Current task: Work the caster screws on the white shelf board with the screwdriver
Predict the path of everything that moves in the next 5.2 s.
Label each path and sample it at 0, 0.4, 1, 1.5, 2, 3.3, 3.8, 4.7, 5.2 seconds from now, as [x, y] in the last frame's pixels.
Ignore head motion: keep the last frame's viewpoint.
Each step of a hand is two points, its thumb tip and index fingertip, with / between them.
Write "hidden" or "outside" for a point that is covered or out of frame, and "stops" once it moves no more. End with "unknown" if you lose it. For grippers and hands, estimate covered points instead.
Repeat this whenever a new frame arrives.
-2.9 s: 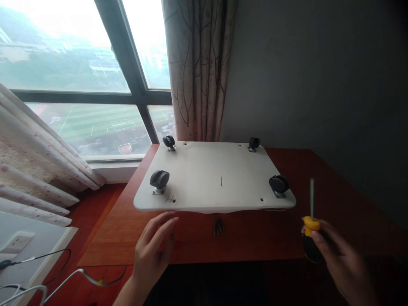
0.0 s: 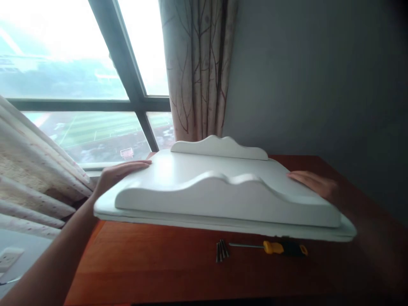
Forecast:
white shelf board with casters: [220, 168] [219, 177] stops
white scalloped rail: [227, 198] [223, 211] [221, 206] [221, 206] [221, 204] [219, 185] [218, 188] stops
left hand: [141, 173]/[146, 168] [153, 182]/[163, 173] [152, 180]/[161, 172] [159, 208]/[162, 200] [161, 210]/[164, 200] [166, 188]/[169, 180] [167, 192]/[170, 186] [172, 156]/[171, 151] [181, 151]/[179, 148]

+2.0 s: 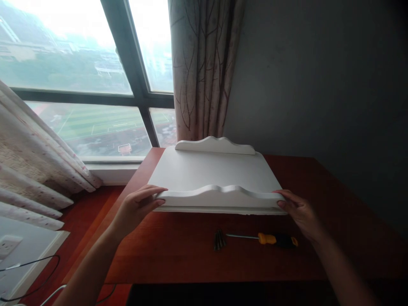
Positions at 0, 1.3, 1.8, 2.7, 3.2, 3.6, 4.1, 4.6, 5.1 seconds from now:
white scalloped rail: [221, 197] [218, 180] [217, 182] stops
left hand: [164, 200]/[167, 191] [169, 181]/[172, 173] [169, 184]/[172, 179] [174, 151]/[174, 147] [183, 147]/[181, 144] [181, 147]/[180, 143] [181, 146]/[180, 143] [179, 142]/[179, 138] [181, 151]/[181, 145]
right hand: [277, 201]/[272, 195] [267, 185]/[261, 178] [267, 189]/[259, 182] [261, 159]/[260, 154] [250, 151]/[251, 147] [251, 150]/[252, 147] [251, 150]/[252, 147] [253, 146]/[253, 141] [255, 156]/[255, 150]

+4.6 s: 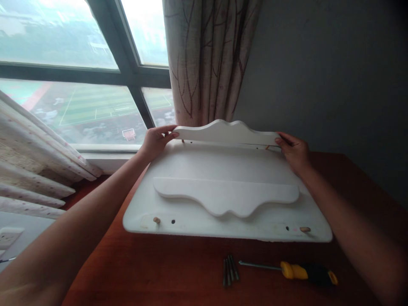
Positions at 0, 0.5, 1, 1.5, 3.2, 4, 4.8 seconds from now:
yellow and black screwdriver: [292, 270] [292, 270] [292, 270] [292, 270] [292, 270] [293, 273] [240, 240]
white shelf board with casters: [225, 177] [225, 177] [225, 177] [225, 177] [184, 161] stops
white scalloped rail: [227, 133] [228, 147] [226, 153] [189, 140] stops
left hand: [177, 135]/[177, 129] [179, 146]/[179, 139] [177, 153]/[180, 146] [169, 152]/[172, 145] [81, 181]/[83, 173] [231, 280]/[238, 266] [172, 234]/[173, 228]
right hand: [274, 140]/[272, 133] [277, 154]/[276, 146] [278, 160]/[272, 154] [290, 165]/[284, 156] [269, 197]/[263, 183] [298, 277]/[284, 265] [244, 242]/[233, 233]

